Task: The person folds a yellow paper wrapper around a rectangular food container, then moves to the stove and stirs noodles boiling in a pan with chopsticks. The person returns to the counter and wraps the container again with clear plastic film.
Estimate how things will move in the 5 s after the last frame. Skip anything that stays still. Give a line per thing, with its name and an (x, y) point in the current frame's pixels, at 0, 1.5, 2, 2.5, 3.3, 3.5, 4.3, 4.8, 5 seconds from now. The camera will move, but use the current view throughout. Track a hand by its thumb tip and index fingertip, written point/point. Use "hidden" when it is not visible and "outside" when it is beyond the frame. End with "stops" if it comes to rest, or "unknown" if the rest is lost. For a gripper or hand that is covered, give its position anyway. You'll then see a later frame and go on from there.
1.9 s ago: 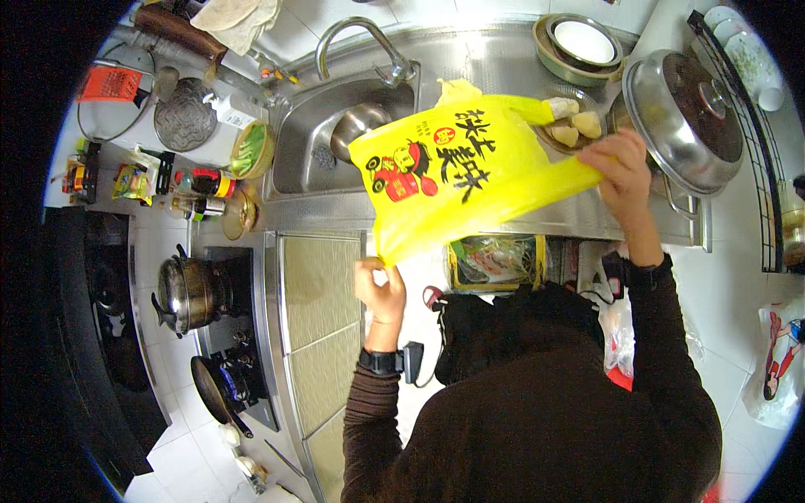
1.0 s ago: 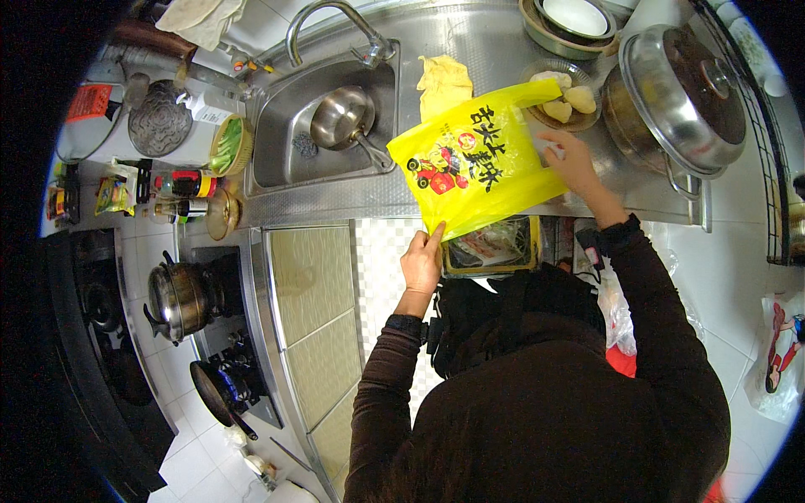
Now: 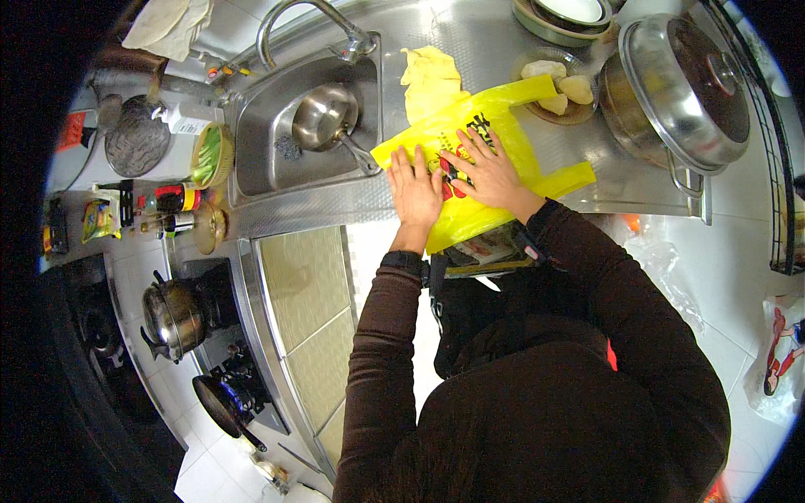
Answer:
yellow printed plastic bag: (458, 174) (454, 159) (452, 157) (458, 154) (435, 180) (409, 199) (422, 167) (440, 149) (436, 158)
yellow dishcloth: (433, 80) (433, 80) (433, 80) (433, 80) (433, 80) (435, 65) (435, 39) stops
left hand: (437, 171)/(416, 149) (443, 196)/(434, 168) (426, 233)/(427, 223) (415, 229)/(416, 222) (390, 264)/(394, 248) (373, 285)/(376, 268) (404, 258)/(409, 240) (425, 228)/(427, 217) (418, 238)/(421, 229)
right hand: (455, 181)/(444, 151) (486, 217)/(475, 203) (501, 198)/(497, 194) (544, 166)/(536, 150) (503, 102)/(502, 84) (430, 99)/(430, 75) (496, 171)/(475, 132) (473, 216)/(452, 194) (477, 217)/(457, 188)

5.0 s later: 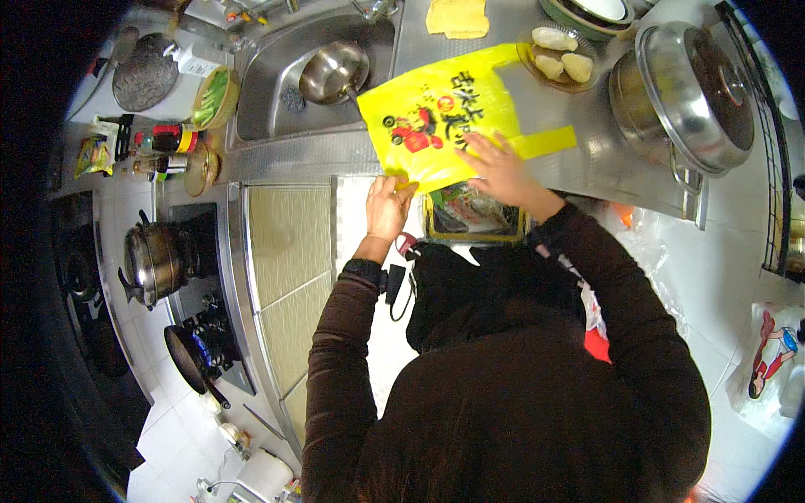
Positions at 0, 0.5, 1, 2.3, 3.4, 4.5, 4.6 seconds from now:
yellow printed plastic bag: (440, 119) (458, 125) (463, 132) (463, 132) (474, 138) (471, 147) (471, 147)
left hand: (411, 196)/(415, 188) (414, 197)/(418, 182) (408, 196)/(414, 180) (399, 163)/(403, 164) (406, 155)/(401, 161) stops
right hand: (473, 183)/(457, 151) (490, 187)/(470, 158) (544, 190)/(532, 163) (526, 142)/(527, 126) (538, 143)/(546, 149) (486, 183)/(478, 148) (486, 185)/(478, 148)

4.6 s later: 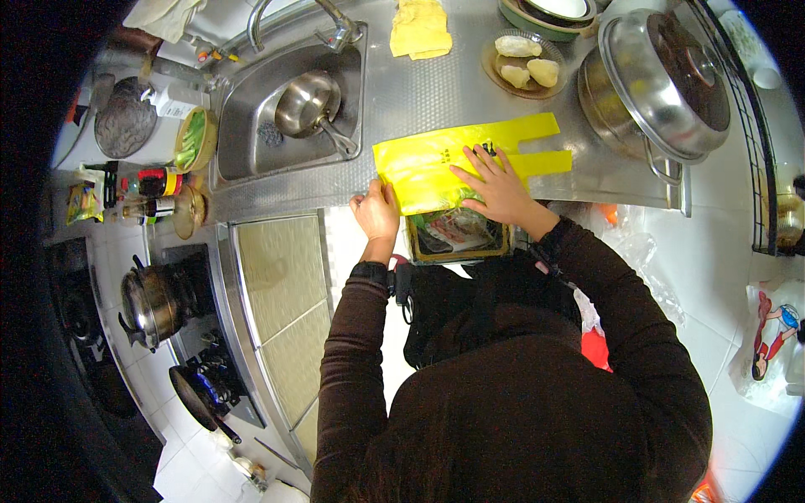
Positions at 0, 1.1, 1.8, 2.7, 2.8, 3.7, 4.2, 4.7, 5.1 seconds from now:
yellow printed plastic bag: (447, 167) (459, 156) (464, 156) (473, 175) (473, 175) (483, 171) (473, 171) (481, 171) (475, 169)
left hand: (387, 185)/(384, 190) (389, 170)/(387, 170) (387, 159)/(380, 163) (394, 163)/(386, 167) (395, 163)/(386, 166) (394, 163)/(385, 166) (391, 163)/(382, 168) (473, 183)/(458, 149) (407, 177)/(384, 151)
right hand: (465, 203)/(453, 168) (513, 144)/(520, 146) (528, 154)/(533, 150) (555, 174)/(556, 168) (556, 174)/(556, 167) (420, 196)/(414, 165) (500, 184)/(503, 151) (501, 182)/(502, 151) (507, 177)/(513, 143)

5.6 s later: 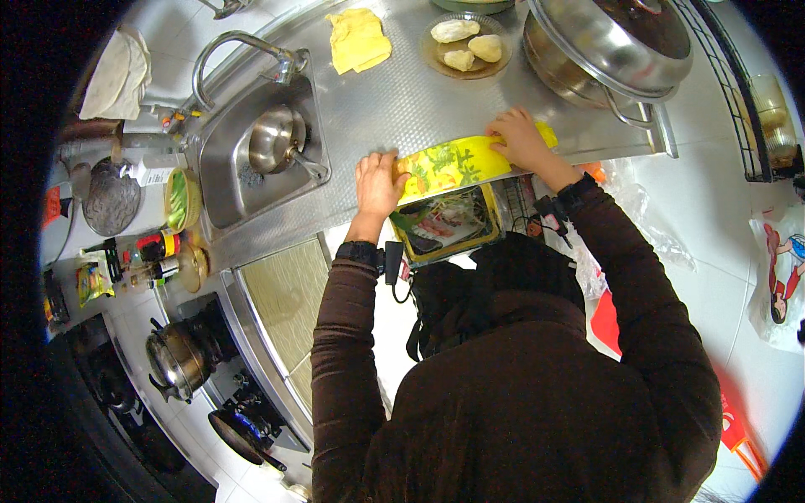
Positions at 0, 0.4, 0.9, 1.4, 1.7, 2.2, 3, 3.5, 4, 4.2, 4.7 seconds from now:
yellow printed plastic bag: (455, 165) (452, 182) (398, 155) (413, 153) (423, 153) (413, 167) (404, 147) (405, 144) (417, 147) stops
left hand: (404, 177)/(393, 151) (396, 208)/(385, 192) (342, 221)/(337, 210) (423, 221)/(416, 206) (426, 227)/(427, 202) (414, 212)/(418, 191) (405, 169)/(402, 177) (416, 173)/(409, 179) (413, 189)/(410, 187) (411, 194)/(415, 184) (398, 125)/(373, 115)
right hand: (494, 146)/(489, 132) (496, 159)/(489, 150) (453, 130)/(438, 116) (433, 204)/(411, 197) (451, 194)/(436, 191) (445, 196)/(433, 190) (428, 165)/(437, 156) (437, 173)/(427, 152) (454, 153)/(442, 121) (447, 142)/(430, 125) (439, 176)/(418, 161)

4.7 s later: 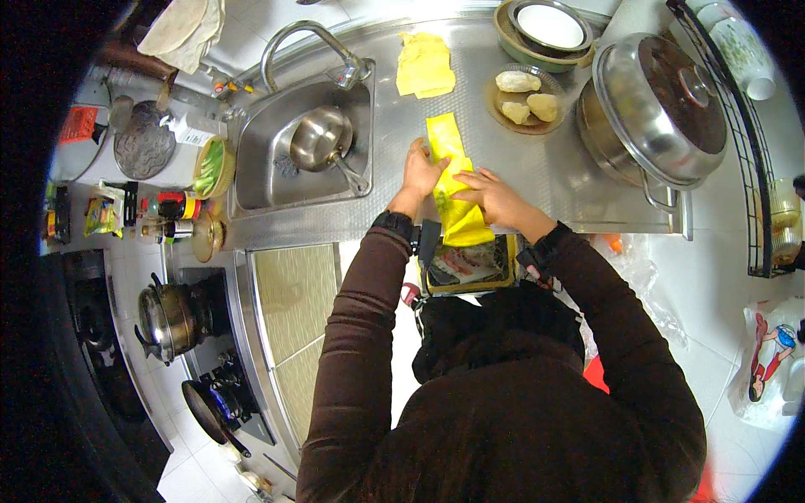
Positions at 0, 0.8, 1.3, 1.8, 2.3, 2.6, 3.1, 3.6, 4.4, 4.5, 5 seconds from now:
yellow printed plastic bag: (454, 182) (466, 225) (484, 216) (486, 216) (477, 210) (471, 193) (467, 188) (467, 188) (473, 217) (473, 205) (463, 201)
left hand: (444, 159)/(422, 143) (442, 200)/(449, 189) (467, 199)/(465, 186) (476, 192)/(470, 171) (471, 201)/(464, 167) (468, 202)/(463, 167) (460, 192)/(458, 167) (464, 195)/(459, 167) (470, 228)/(469, 200) (465, 219)/(467, 201) (451, 198)/(442, 186)
right hand: (472, 217)/(455, 199) (474, 217)/(461, 195) (486, 199)/(469, 185) (486, 210)/(471, 191) (519, 249)/(492, 240) (490, 233)/(488, 224) (479, 206)/(489, 198) (494, 228)/(483, 207) (492, 243)/(482, 233) (487, 229)/(484, 220) (470, 200)/(481, 192)

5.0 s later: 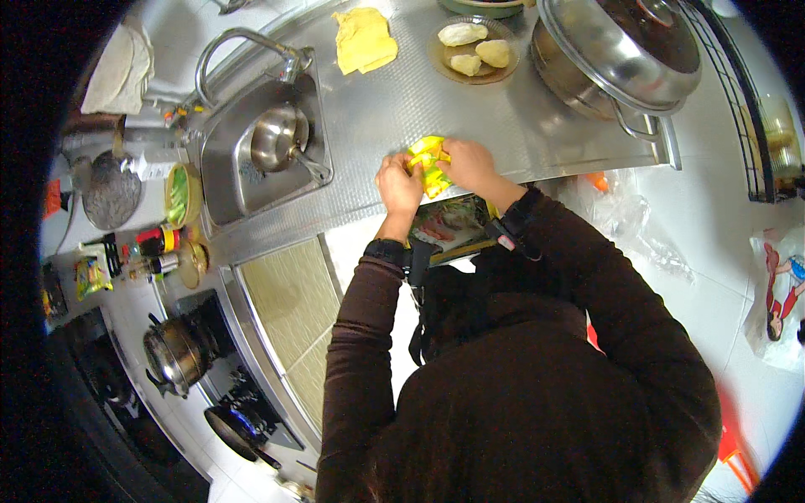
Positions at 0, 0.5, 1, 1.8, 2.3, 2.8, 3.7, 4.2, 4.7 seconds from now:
yellow printed plastic bag: (430, 166) (444, 181) (454, 185) (486, 232) (526, 210) (596, 199) (616, 203) (638, 206) hidden
clear plastic bag: (616, 218) (616, 218) (616, 218) (616, 218) (626, 233) (619, 236) (639, 242) (639, 240) (633, 252)
left hand: (417, 166)/(405, 156) (422, 178)/(419, 171) (445, 184)/(443, 175) (480, 199)/(484, 207) (520, 180)/(524, 189) (588, 192)/(582, 188) (617, 197)/(614, 192) (629, 204)/(635, 204) (460, 256)/(466, 249)
right hand: (437, 164)/(447, 153) (453, 177)/(467, 156) (475, 172)/(480, 174) (519, 218)/(501, 220) (613, 194)/(626, 190) (608, 218)/(617, 212) (646, 206)/(641, 207) (650, 214)/(647, 209) (569, 225)/(565, 216)

